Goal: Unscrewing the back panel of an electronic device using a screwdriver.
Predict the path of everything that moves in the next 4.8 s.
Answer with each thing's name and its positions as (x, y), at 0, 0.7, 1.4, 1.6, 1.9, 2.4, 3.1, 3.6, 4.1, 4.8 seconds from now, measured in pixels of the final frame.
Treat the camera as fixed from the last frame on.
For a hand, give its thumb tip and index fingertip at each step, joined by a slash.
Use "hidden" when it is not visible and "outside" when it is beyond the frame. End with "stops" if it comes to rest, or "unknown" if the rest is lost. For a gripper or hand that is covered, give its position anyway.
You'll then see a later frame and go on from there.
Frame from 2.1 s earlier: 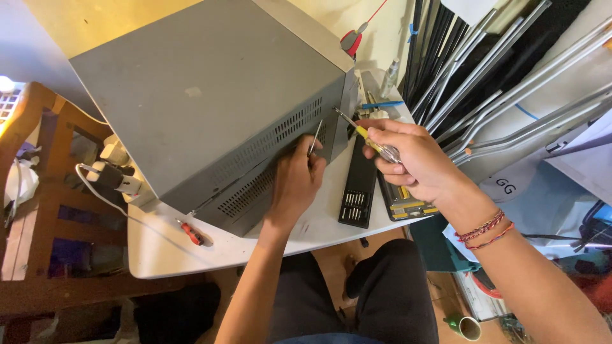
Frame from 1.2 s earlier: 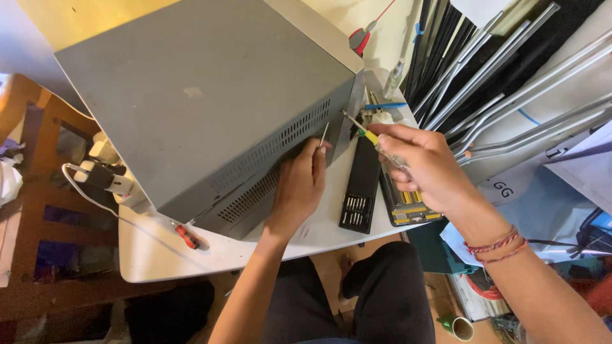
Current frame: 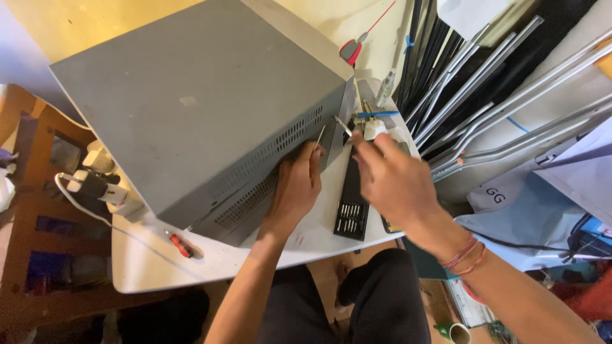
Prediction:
yellow and clear-handled screwdriver: (352, 135) (365, 141) (369, 138) (363, 136) (363, 140) (365, 138) (356, 137) (364, 141) (359, 135) (363, 140)
left hand: (318, 151)/(321, 152) (318, 151)/(320, 148) (316, 149)/(319, 151) (316, 148)/(318, 149) (315, 150)/(318, 151) (316, 149)/(318, 149) (314, 148)/(316, 135) (313, 150)/(313, 126) stops
right hand: (365, 161)/(356, 134) (360, 154)/(360, 140) (376, 132)/(361, 146) (363, 149)/(361, 140) (374, 160)/(369, 154) (372, 134)/(359, 148) (360, 145)/(355, 127) (371, 133)/(364, 145) (357, 147)/(356, 127) (372, 129)/(364, 142)

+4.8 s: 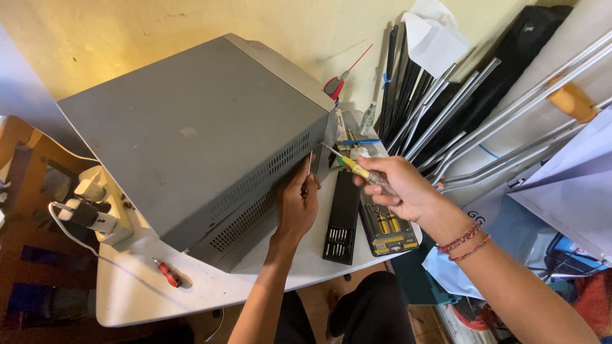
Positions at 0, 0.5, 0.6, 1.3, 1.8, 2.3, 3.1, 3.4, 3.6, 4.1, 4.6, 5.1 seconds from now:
yellow and clear-handled screwdriver: (356, 168) (353, 163) (354, 163) (360, 166) (356, 161) (355, 162) (355, 163) (356, 162) (353, 162) (355, 159) (350, 153) (358, 159)
small yellow and black screwdriver: (308, 174) (311, 173) (312, 170) (309, 172) (311, 172) (312, 163) (332, 206) (337, 201) (316, 158) (320, 157) stops
left hand: (309, 177)/(311, 153) (314, 176)/(317, 154) (314, 176)/(317, 154) (311, 175)/(314, 152) (313, 176)/(314, 154) (314, 169)/(317, 155) (325, 169)/(322, 156) (327, 167)/(318, 154) (320, 162)/(322, 152) (320, 161)/(326, 158) (321, 161)/(327, 156) (321, 160)/(327, 153)
right hand: (363, 159)/(356, 170) (354, 169)/(354, 165) (352, 174)/(356, 167) (364, 155)/(353, 155) (352, 168)/(354, 159) (355, 167)/(353, 154) (362, 172)/(350, 160) (365, 170)/(351, 158) (362, 167)/(351, 165) (360, 169)/(354, 172) (369, 171)/(356, 147) (365, 160)/(356, 171)

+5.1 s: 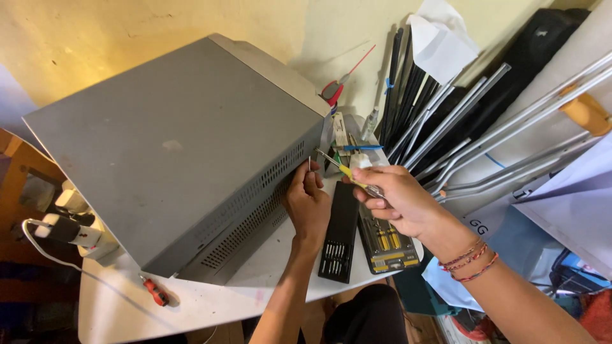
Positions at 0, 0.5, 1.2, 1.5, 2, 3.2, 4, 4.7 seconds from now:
yellow and clear-handled screwdriver: (349, 173) (342, 171) (345, 174) (339, 171) (345, 175) (343, 172) (354, 176) (362, 176)
small yellow and black screwdriver: (310, 166) (310, 168) (311, 167) (311, 167) (307, 166) (310, 167) (311, 168) (286, 240)
left hand: (310, 172)/(316, 164) (312, 173)/(319, 166) (311, 172)/(319, 171) (312, 173)/(320, 172) (308, 174)/(317, 169) (310, 173)/(316, 173) (313, 169)/(320, 167) (323, 212)/(326, 208)
right hand: (357, 175)/(347, 186) (364, 193)/(352, 171) (348, 184)/(349, 184) (349, 194)/(349, 180) (357, 190)/(346, 169) (351, 177)/(347, 178) (349, 183)/(350, 167) (370, 170)/(359, 172)

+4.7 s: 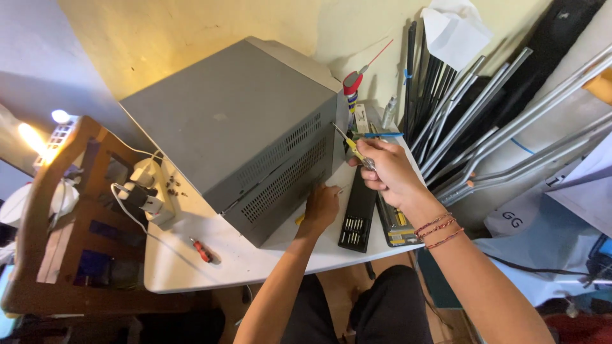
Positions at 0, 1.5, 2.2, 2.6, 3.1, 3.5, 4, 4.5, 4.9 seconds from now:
left hand: (336, 194)/(339, 191) (340, 91)/(352, 77) (341, 93)/(347, 88) (346, 89)/(348, 88) (342, 92)/(348, 83) (344, 92)/(346, 88) (341, 86)/(344, 87) (343, 86)/(345, 79) (342, 88)/(344, 82)
right hand: (360, 142)/(354, 145) (358, 145)/(353, 148) (357, 147)/(358, 134) (355, 154)/(364, 144) (360, 147)/(358, 151) (360, 158)/(355, 144) (357, 162)/(354, 145) (359, 152)/(351, 138) (354, 155)/(345, 139)

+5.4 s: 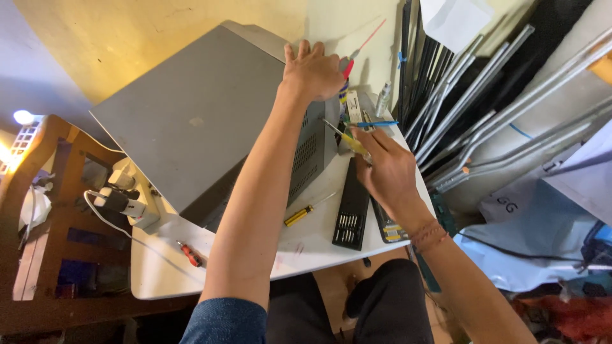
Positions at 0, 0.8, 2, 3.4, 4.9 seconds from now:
yellow and clear-handled screwdriver: (351, 143) (350, 145) (354, 151) (342, 164) (367, 162)
left hand: (337, 70)/(333, 72) (333, 76)/(331, 73) (327, 109)/(320, 112) (321, 110)/(315, 112) (367, 170)/(362, 163)
right hand: (359, 156)/(352, 130) (353, 154)/(355, 136) (355, 156)/(363, 148) (345, 163)/(338, 168) (365, 165)/(353, 175)

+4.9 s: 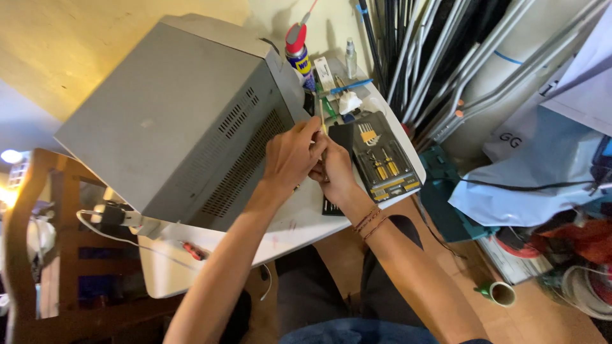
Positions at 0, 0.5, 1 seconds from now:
yellow and clear-handled screwdriver: (324, 128) (374, 146) (367, 144)
left hand: (322, 137)/(314, 130) (352, 168)/(352, 157) (305, 172)/(305, 162)
right hand: (322, 131)/(312, 144) (359, 156)/(357, 160) (358, 151)/(359, 147)

